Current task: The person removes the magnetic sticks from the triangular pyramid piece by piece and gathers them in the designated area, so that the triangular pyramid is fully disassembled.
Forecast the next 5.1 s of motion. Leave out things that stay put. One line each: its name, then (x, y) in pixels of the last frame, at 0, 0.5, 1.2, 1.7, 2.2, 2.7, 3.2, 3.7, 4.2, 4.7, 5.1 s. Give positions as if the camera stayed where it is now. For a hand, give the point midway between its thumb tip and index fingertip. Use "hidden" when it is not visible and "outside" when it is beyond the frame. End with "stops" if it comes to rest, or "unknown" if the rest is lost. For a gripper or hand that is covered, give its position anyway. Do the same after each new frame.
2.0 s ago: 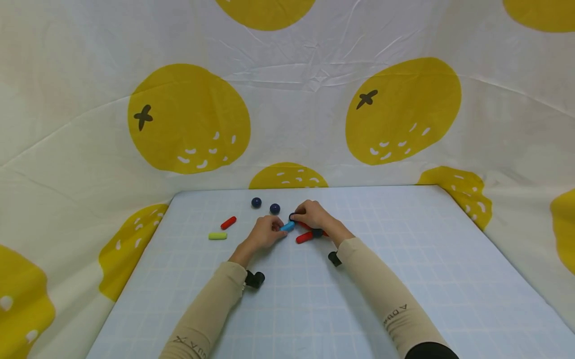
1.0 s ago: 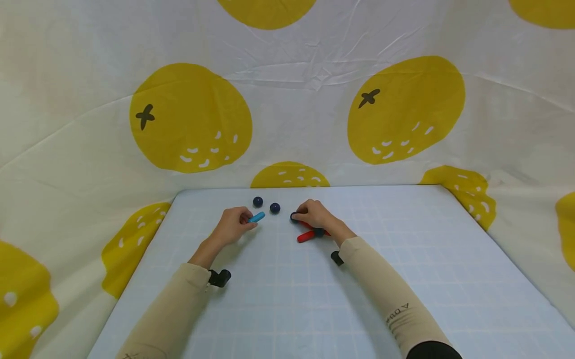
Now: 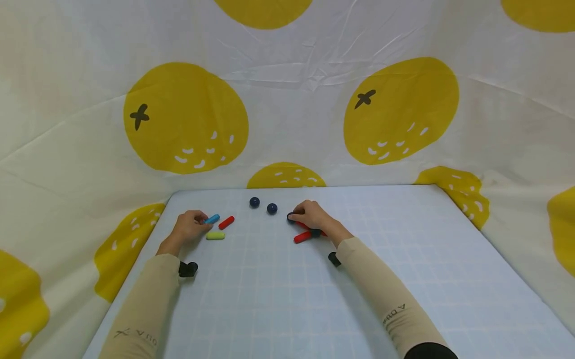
dark blue magnetic ball: (291, 217) (291, 217) (292, 218) (290, 224) (288, 229) (288, 228) (288, 226) (282, 218) (276, 221) stops
left hand: (206, 225) (203, 224) (240, 231) (276, 238) (287, 232) (288, 231) (286, 229) (281, 221) (278, 220) (275, 234) (295, 237)
right hand: (289, 217) (294, 215) (299, 225) (298, 231) (296, 235) (298, 237) (298, 237) (297, 238) (301, 235) (314, 237) (314, 239)

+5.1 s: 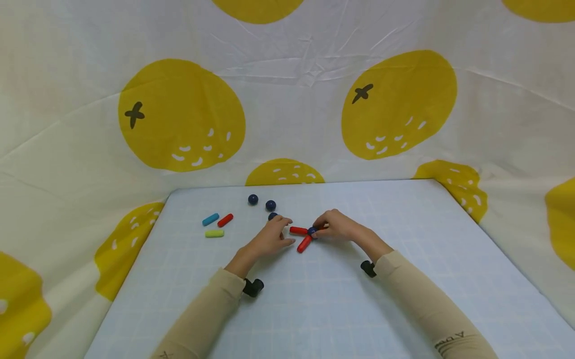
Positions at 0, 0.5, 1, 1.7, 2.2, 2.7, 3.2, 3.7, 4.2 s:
red magnetic stick: (298, 230) (300, 231) (300, 233) (258, 229) (236, 228) stops
left hand: (293, 234) (301, 236) (300, 238) (259, 233) (233, 235) (233, 234) (278, 243) (301, 242) (301, 241)

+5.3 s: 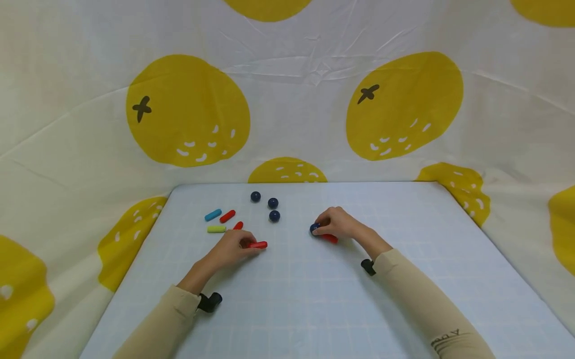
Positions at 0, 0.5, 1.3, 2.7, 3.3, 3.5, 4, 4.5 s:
red magnetic stick: (258, 244) (237, 244) stops
red magnetic stick: (329, 237) (329, 238) (313, 242) (305, 231) (302, 233) (287, 230) (225, 234) (211, 243)
dark blue magnetic ball: (314, 228) (315, 229) (315, 228) (314, 226) (314, 227) (313, 227) (313, 226) (297, 202)
left hand: (257, 251) (236, 249) (234, 250) (303, 238) (299, 239) (284, 236) (221, 241) (207, 249)
right hand: (314, 232) (314, 232) (317, 227) (313, 232) (312, 232) (312, 232) (311, 229) (295, 204)

